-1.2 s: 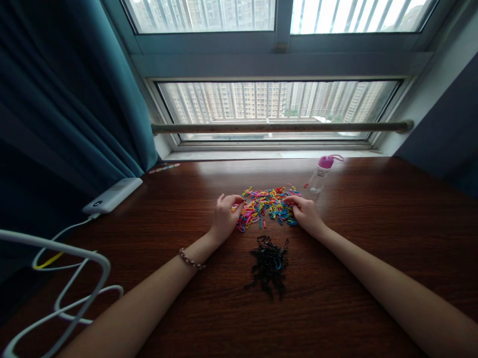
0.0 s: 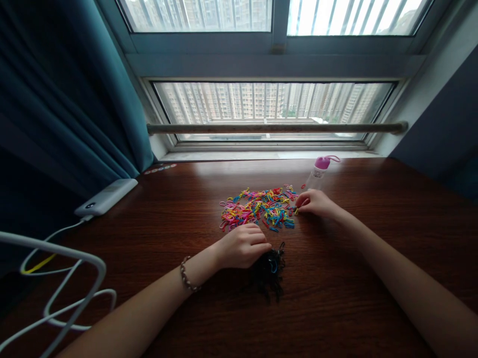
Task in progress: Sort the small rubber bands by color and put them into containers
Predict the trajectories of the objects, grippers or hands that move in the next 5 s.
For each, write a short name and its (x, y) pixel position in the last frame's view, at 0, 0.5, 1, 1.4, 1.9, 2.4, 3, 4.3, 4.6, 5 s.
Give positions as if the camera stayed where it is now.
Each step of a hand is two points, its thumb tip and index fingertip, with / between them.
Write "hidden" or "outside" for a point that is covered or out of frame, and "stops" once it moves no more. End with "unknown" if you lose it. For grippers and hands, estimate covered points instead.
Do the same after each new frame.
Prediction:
left hand: (266, 253)/(271, 252) (266, 262)/(278, 259) (264, 252)/(274, 249) (264, 251)/(273, 248) (263, 248)/(272, 245) (236, 206)/(230, 196) (244, 209)/(246, 206) (229, 201)/(229, 193) (244, 208)/(244, 196) (247, 213)/(248, 201)
right hand: (299, 210)/(297, 208) (300, 212)/(300, 211) (293, 211)/(294, 209) (294, 209)/(296, 208) (293, 210)/(293, 207) (278, 242)/(273, 243) (254, 226)/(244, 220) (274, 189)/(268, 191) (279, 185)/(273, 185) (262, 214)/(257, 207)

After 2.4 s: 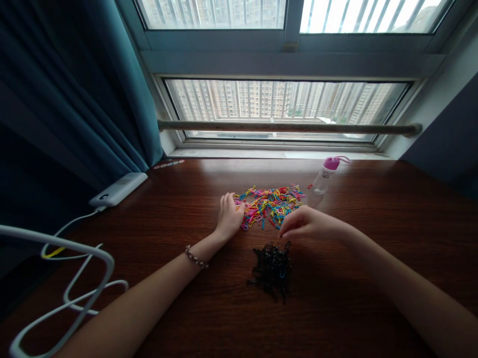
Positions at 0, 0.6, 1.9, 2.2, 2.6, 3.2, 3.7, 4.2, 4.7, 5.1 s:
left hand: (242, 203)/(237, 193) (251, 207)/(253, 203) (236, 197)/(237, 189) (250, 205)/(250, 194) (254, 210)/(255, 199) (251, 207)/(251, 208) (243, 207)/(255, 205) (243, 207)/(256, 203) (252, 205)/(251, 205) (273, 238)/(278, 236)
right hand: (285, 240)/(280, 241) (261, 223)/(251, 217) (281, 188)/(275, 190) (287, 184)/(281, 183) (268, 212)/(263, 204) (289, 185)/(285, 182) (282, 193)/(278, 190) (284, 188)/(280, 190) (287, 185)/(282, 188) (283, 224)/(276, 209)

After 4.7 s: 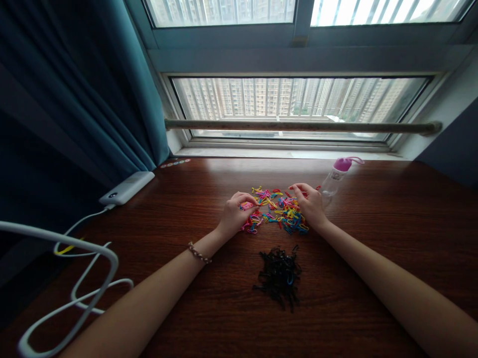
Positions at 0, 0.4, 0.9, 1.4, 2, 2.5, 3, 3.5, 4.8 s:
left hand: (259, 206)/(258, 206) (281, 242)/(287, 241) (251, 212)/(254, 198) (250, 204)/(256, 200) stops
right hand: (295, 187)/(290, 189) (291, 226)/(283, 211) (297, 184)/(295, 178) (300, 177)/(299, 177) (294, 186)/(295, 183) (292, 204)/(292, 193) (298, 197)/(295, 192) (298, 207)/(299, 208) (295, 198)/(293, 197)

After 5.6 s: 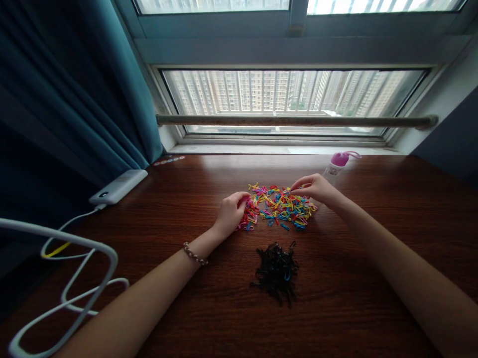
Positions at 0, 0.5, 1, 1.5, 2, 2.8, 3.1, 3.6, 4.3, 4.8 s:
pile of colorful rubber bands: (278, 206) (272, 207) (266, 203) (265, 206) (265, 205) (266, 207) (266, 207) (265, 205) (262, 209) (265, 209)
left hand: (246, 200)/(252, 197) (241, 191)/(245, 188) (229, 184)/(243, 186) (243, 200)/(245, 194) (244, 206)/(248, 201) (239, 194)/(240, 193) (242, 194)/(241, 198) (257, 218)/(260, 199) (230, 187)/(231, 184) (239, 211)/(237, 196)
right hand: (290, 194)/(291, 192) (286, 197)/(286, 197) (269, 219)/(263, 219) (277, 205)/(270, 202) (272, 215)/(262, 211) (292, 182)/(285, 189) (284, 191)/(280, 190) (272, 209)/(265, 210) (288, 190)/(282, 191) (289, 211)/(281, 197)

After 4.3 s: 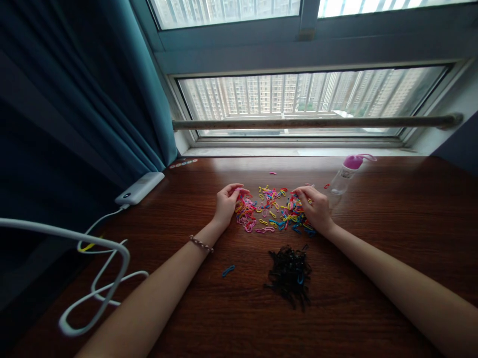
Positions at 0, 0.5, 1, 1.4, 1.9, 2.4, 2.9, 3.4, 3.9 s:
left hand: (242, 189)/(243, 186) (251, 213)/(249, 198) (248, 194)/(247, 191) (246, 188)/(248, 189) (255, 205)/(265, 196) (258, 207)/(266, 202) (258, 207)/(266, 202) (267, 212)/(275, 201) (275, 212)/(275, 213)
right hand: (300, 192)/(293, 194) (300, 213)/(292, 199) (304, 193)/(302, 189) (307, 184)/(306, 182) (291, 211)/(287, 210) (293, 203)/(288, 200) (292, 203)/(292, 204) (284, 207)/(280, 205) (288, 198)/(286, 196)

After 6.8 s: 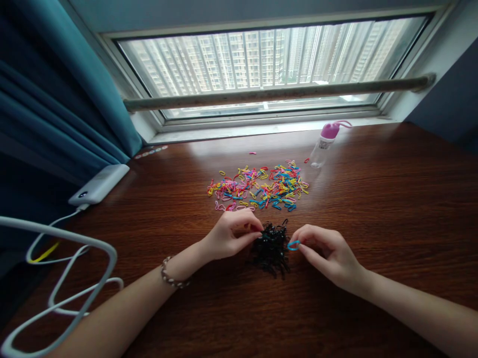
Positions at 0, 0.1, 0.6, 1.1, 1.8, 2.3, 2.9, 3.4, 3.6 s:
blue rubber band: (294, 245) (294, 244) (293, 235) hidden hidden hidden hidden hidden hidden
left hand: (260, 236)/(262, 235) (262, 241)/(264, 239) (255, 222)/(258, 223) (241, 203)/(231, 185) (240, 172)/(237, 176) (223, 166)/(222, 173) (222, 172)/(225, 173) (224, 172)/(229, 171) (225, 168)/(232, 170)
right hand: (299, 247)/(296, 249) (299, 246)/(296, 247) (298, 239)/(296, 239) (269, 191)/(271, 176) (257, 163)/(255, 163) (269, 158)/(263, 162) (267, 153)/(265, 157) (267, 155)/(263, 161) (269, 156)/(266, 163)

